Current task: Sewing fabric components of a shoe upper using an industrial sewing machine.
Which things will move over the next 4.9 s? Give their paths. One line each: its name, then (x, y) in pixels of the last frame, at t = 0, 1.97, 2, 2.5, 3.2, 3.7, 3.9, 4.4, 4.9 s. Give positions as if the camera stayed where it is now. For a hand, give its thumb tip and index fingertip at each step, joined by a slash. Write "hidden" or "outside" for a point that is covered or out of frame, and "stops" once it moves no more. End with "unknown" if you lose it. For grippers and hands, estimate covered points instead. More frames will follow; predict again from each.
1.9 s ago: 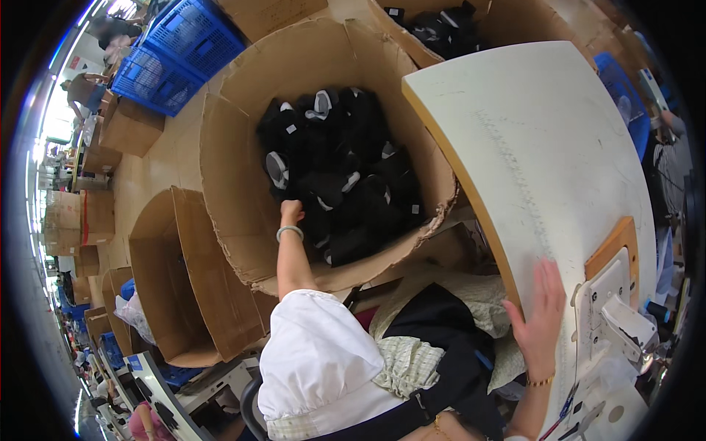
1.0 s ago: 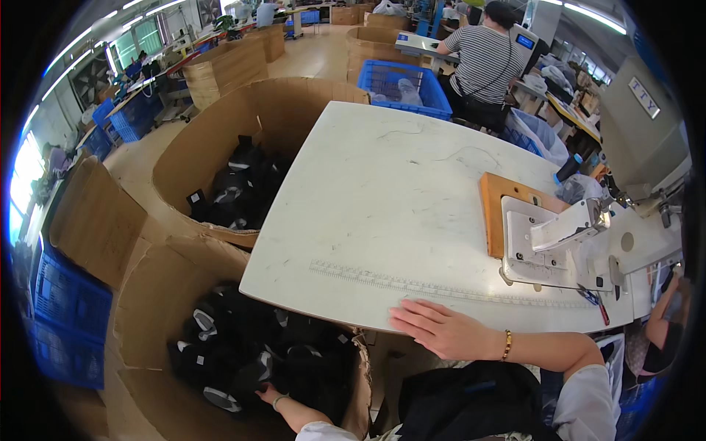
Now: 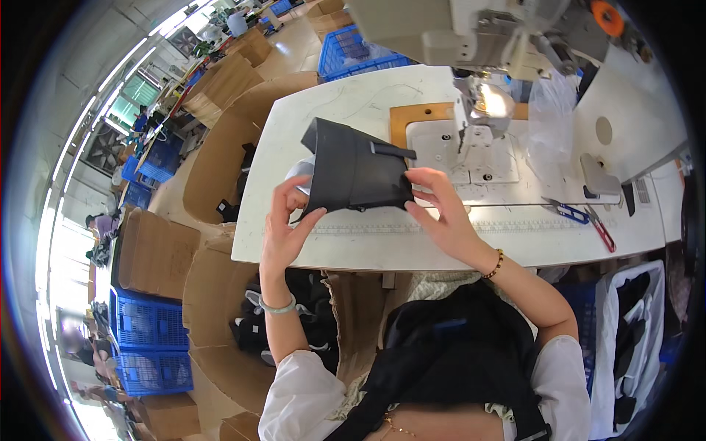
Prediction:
black shoe upper: (353, 171) (327, 169) (327, 171) (312, 180) (432, 265) (466, 281) (460, 286) (463, 274) (460, 272)
left hand: (322, 213)/(310, 186) (296, 224)/(307, 208) (297, 225)/(307, 209) (271, 136)/(279, 148) (406, 214)/(408, 182) (465, 209)/(482, 146) (443, 201)/(480, 159) (460, 197)/(463, 187) (463, 194)/(467, 176)
right hand: (410, 209)/(409, 178) (355, 164)/(354, 130) (348, 170)/(346, 137) (363, 174)/(337, 141) (459, 200)/(470, 178) (483, 217)/(504, 206) (482, 219)/(498, 204) (479, 202)/(494, 201) (475, 204)/(487, 190)

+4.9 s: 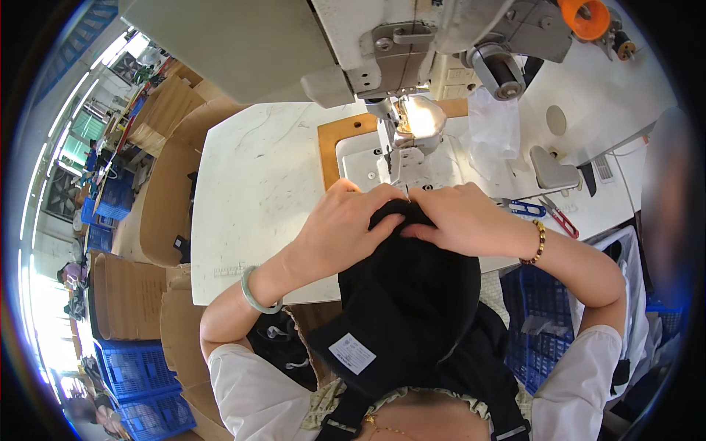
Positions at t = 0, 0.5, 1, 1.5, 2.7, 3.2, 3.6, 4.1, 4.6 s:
black shoe upper: (403, 300) (385, 309) (253, 147) (363, 134) hidden (376, 133) (382, 136) (409, 148) (406, 156)
left hand: (395, 220)/(397, 200) (360, 235)/(360, 222) (213, 105)/(216, 97) (352, 105)/(359, 81) (353, 123)/(360, 104) (356, 135)/(360, 130) (356, 145)/(365, 123) (365, 151)/(375, 127) (368, 155)/(378, 132)
right hand: (411, 227)/(423, 208) (391, 234)/(388, 220) (484, 160)/(492, 126) (419, 103)/(413, 92) (436, 114)/(433, 96) (437, 123)/(424, 109) (444, 132)/(429, 116) (452, 148)/(432, 132) (458, 159)/(434, 144)

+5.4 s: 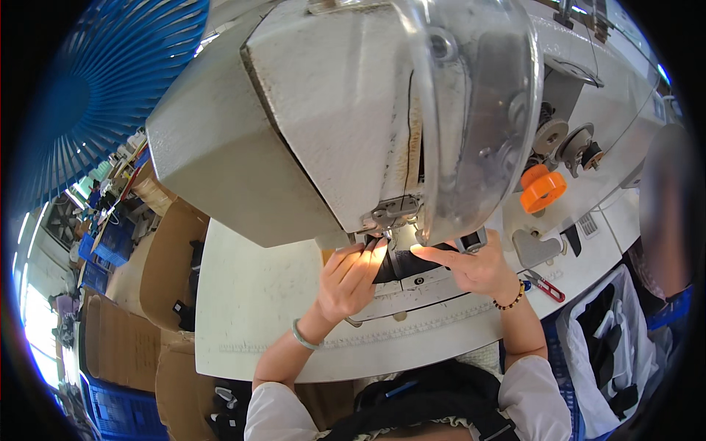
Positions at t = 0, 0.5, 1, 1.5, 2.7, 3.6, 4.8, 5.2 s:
black shoe upper: (403, 263) (404, 260) (404, 258) (403, 258) (401, 254) (397, 255) (387, 237) (388, 235)
left hand: (367, 265)/(379, 244) (370, 269)/(378, 251) (367, 265)/(378, 244) (369, 263)/(378, 241) (368, 257)/(376, 239) (363, 253)/(373, 237) (361, 240)/(363, 234) (365, 242)/(364, 232)
right hand: (447, 257)/(424, 251) (452, 251)/(425, 247) (450, 248)/(427, 244) (448, 248)/(424, 245) (444, 251)/(425, 246) (445, 244)/(429, 244) (440, 231)/(435, 229) (437, 232)/(424, 222)

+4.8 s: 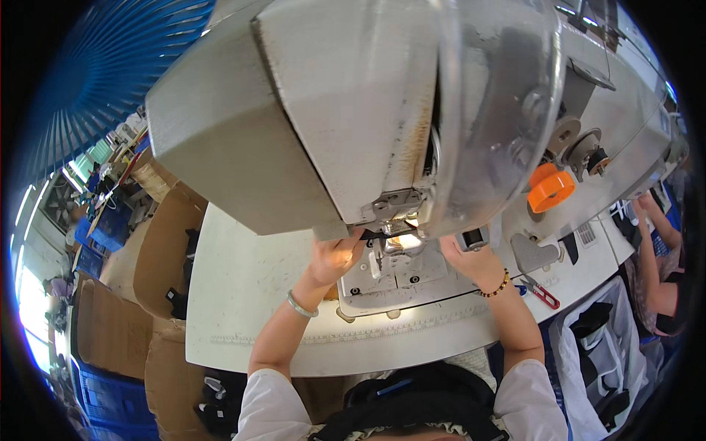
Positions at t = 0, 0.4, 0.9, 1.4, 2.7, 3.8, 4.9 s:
black shoe upper: (386, 233) (387, 231) (372, 234) (357, 234) (360, 228) (397, 255) (399, 259)
left hand: (359, 235)/(362, 228) (363, 237)/(363, 227) (356, 234)/(359, 223) (358, 228)/(358, 223) (353, 201)/(355, 189) (357, 253)/(370, 233) (358, 257)/(372, 237)
right hand: (440, 230)/(435, 228) (436, 231)/(424, 220) (435, 226)/(437, 226) (427, 224)/(427, 224) (436, 199)/(430, 189) (433, 247)/(421, 243) (436, 250)/(426, 245)

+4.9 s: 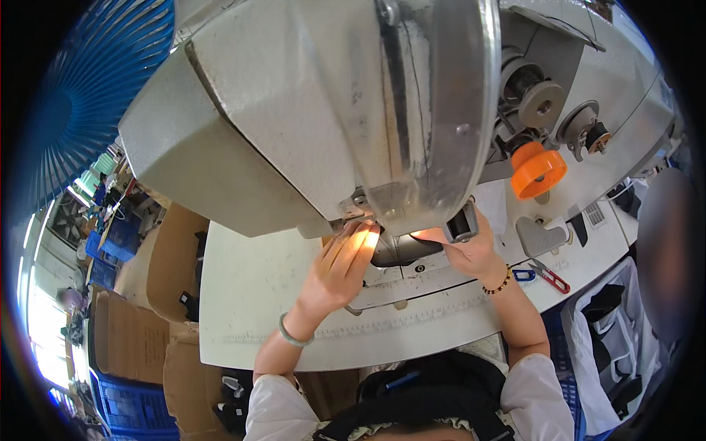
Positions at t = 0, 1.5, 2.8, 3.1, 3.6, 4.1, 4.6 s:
black shoe upper: (399, 249) (402, 247) (392, 241) (375, 243) (370, 242) (369, 243) (364, 245)
left hand: (358, 250)/(370, 229) (370, 248)/(379, 236) (360, 240)/(373, 233) (362, 237)/(371, 230) (362, 229)/(365, 227) (360, 228)/(362, 225) (357, 226)/(355, 226)
right hand: (437, 238)/(426, 234) (432, 242)/(425, 237) (428, 229)/(417, 225) (435, 222)/(429, 221) (432, 216)/(429, 216) (427, 218)/(427, 214) (426, 217)/(421, 214)

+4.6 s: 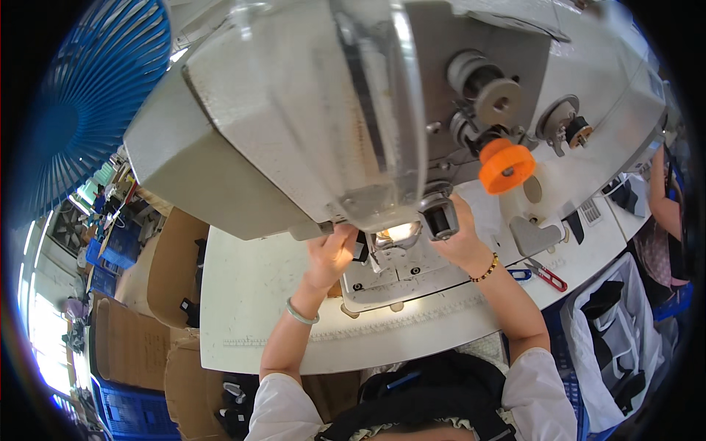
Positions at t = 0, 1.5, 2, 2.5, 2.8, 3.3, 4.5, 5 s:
black shoe upper: (361, 246) (376, 354) (375, 355) (373, 354) (376, 353) (378, 356) stops
blue thread snips: (518, 273) (435, 293) (423, 286) (461, 308) stops
left hand: (354, 228)/(352, 228) (380, 294)/(378, 304) (379, 299)/(374, 309) (373, 296)/(369, 300) (376, 299)/(363, 308) (377, 303)/(365, 312) stops
right hand: (421, 217)/(415, 214) (434, 301)/(433, 273) (423, 298)/(424, 277) (463, 319)/(466, 299) (460, 324)/(465, 307) (463, 322)/(472, 312) (468, 321)/(473, 308) (465, 320)/(470, 306)

